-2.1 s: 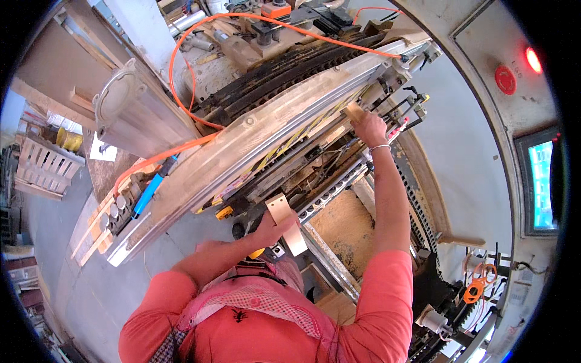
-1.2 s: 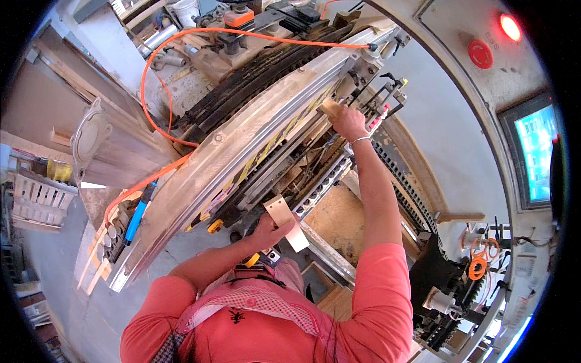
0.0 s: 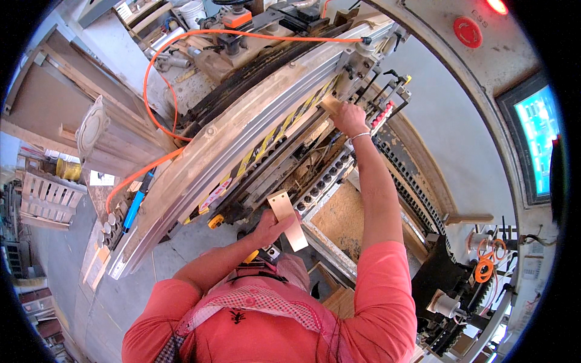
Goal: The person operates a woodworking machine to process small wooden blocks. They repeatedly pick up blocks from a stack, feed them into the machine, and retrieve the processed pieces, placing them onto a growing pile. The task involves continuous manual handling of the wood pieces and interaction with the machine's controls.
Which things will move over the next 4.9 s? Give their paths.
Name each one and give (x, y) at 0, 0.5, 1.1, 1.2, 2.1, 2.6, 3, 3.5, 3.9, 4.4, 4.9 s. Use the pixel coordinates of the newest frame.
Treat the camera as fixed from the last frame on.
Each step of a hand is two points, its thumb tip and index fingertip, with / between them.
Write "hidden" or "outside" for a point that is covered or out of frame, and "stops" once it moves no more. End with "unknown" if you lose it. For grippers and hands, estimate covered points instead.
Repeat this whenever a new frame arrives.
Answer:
small curved wooden block: (288, 221) (287, 220) (287, 221) (287, 221) (290, 221) (261, 238) (175, 242) (158, 182) (168, 174) (163, 177) (154, 179)
small curved wooden block: (334, 107) (330, 110) (330, 111) (330, 110) (329, 108) (330, 112) (334, 117) (327, 138) stops
left hand: (292, 217)/(297, 218) (292, 217)/(296, 219) (290, 219)/(295, 220) (291, 219)/(295, 220) (295, 220)/(299, 219) (268, 237)/(273, 227) (181, 240)/(182, 235) (162, 180)/(158, 173) (171, 173)/(169, 167) (167, 177)/(167, 172) (161, 177)/(155, 168)
right hand: (330, 117)/(344, 111) (330, 120)/(341, 116) (326, 120)/(337, 116) (326, 120)/(337, 116) (326, 118)/(336, 116) (332, 118)/(341, 111) (340, 121)/(350, 107) (351, 211)/(357, 205) (344, 257)/(346, 254) (343, 266)/(347, 260) (305, 285)/(310, 279)

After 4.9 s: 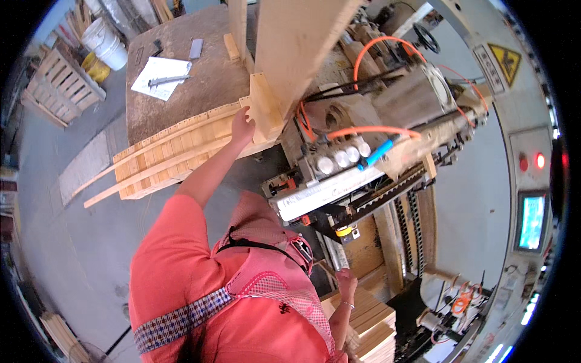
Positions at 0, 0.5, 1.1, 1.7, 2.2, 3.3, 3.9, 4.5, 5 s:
left hand: (250, 119)/(247, 107) (261, 113)/(267, 100) (268, 120)/(279, 112) (270, 119)/(280, 111) (250, 158)/(264, 144) (256, 152)/(273, 137) (257, 152)/(276, 136) stops
right hand: (338, 273)/(343, 269) (291, 277)/(295, 274) (251, 271)/(255, 269) (238, 267)/(241, 267) (232, 262)/(230, 262) (233, 262)/(232, 262) (233, 261)/(231, 261) (235, 261)/(233, 262) (238, 263)/(237, 262)

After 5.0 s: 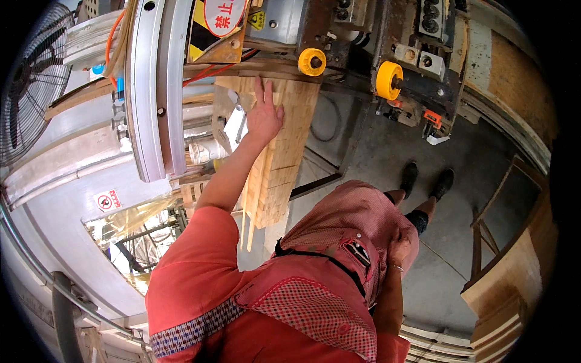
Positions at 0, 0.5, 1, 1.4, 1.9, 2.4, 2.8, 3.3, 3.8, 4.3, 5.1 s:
left hand: (281, 108)/(267, 83) (352, 168)/(359, 140) (381, 186)/(392, 163) (390, 177)/(400, 153) (409, 102)/(420, 91) (425, 33)/(431, 29) outside outside outside outside outside
right hand: (396, 229)/(399, 228) (436, 265)/(440, 266) (498, 343)/(498, 346) unknown

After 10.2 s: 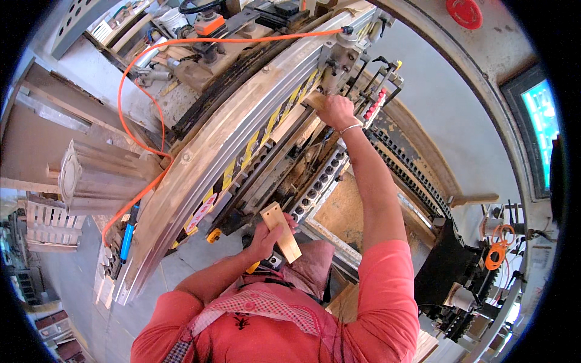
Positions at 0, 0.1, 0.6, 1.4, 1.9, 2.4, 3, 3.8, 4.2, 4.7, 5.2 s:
small curved wooden block: (281, 232) (281, 233) (282, 232) (173, 246) (161, 191) (164, 190) hidden hidden hidden hidden hidden
small curved wooden block: (320, 103) (320, 102) (318, 102) (328, 110) (327, 124) (327, 124) (327, 124) (327, 124) (327, 124) (327, 124) (330, 111)
small curved wooden block: hidden hidden hidden hidden hidden hidden hidden (385, 341) (402, 335) (349, 123) (335, 104)
left hand: (281, 226)/(289, 219) (281, 226)/(288, 219) (281, 227)/(288, 219) (167, 251)/(171, 244) (157, 194)/(158, 189) (161, 193)/(162, 189) (151, 198)/(152, 198) (168, 222)/(171, 215) (191, 243)/(191, 234) (250, 252)/(253, 243) (274, 233)/(275, 222)
right hand: (324, 111)/(330, 109) (319, 112)/(330, 108) (321, 110)/(329, 108) (334, 108)/(341, 89) (342, 219)/(348, 213) (343, 277)/(348, 273) (322, 313)/(330, 311) (382, 350)/(390, 354) (392, 335)/(400, 339) (355, 138)/(366, 129) (342, 124)/(349, 115)

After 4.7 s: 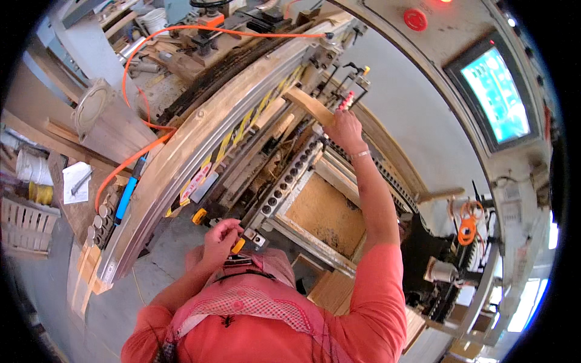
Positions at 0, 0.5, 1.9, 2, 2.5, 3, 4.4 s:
small curved wooden block: (300, 98) (308, 103) (273, 196) stops
small curved wooden block: (323, 114) (311, 100) (301, 101) (300, 101) (299, 100) (297, 99) (303, 100)
left hand: (236, 231)/(239, 223) (258, 213)/(258, 203) (272, 197)/(276, 195) (271, 197)/(276, 194) (271, 198)/(275, 193) (272, 195)/(276, 191) (280, 194)/(286, 198)
right hand: (328, 127)/(338, 119) (316, 117)/(322, 109) (300, 112)/(314, 109) (300, 111)/(314, 108) (296, 108)/(308, 106) (297, 108)/(307, 105) (300, 107)/(310, 103)

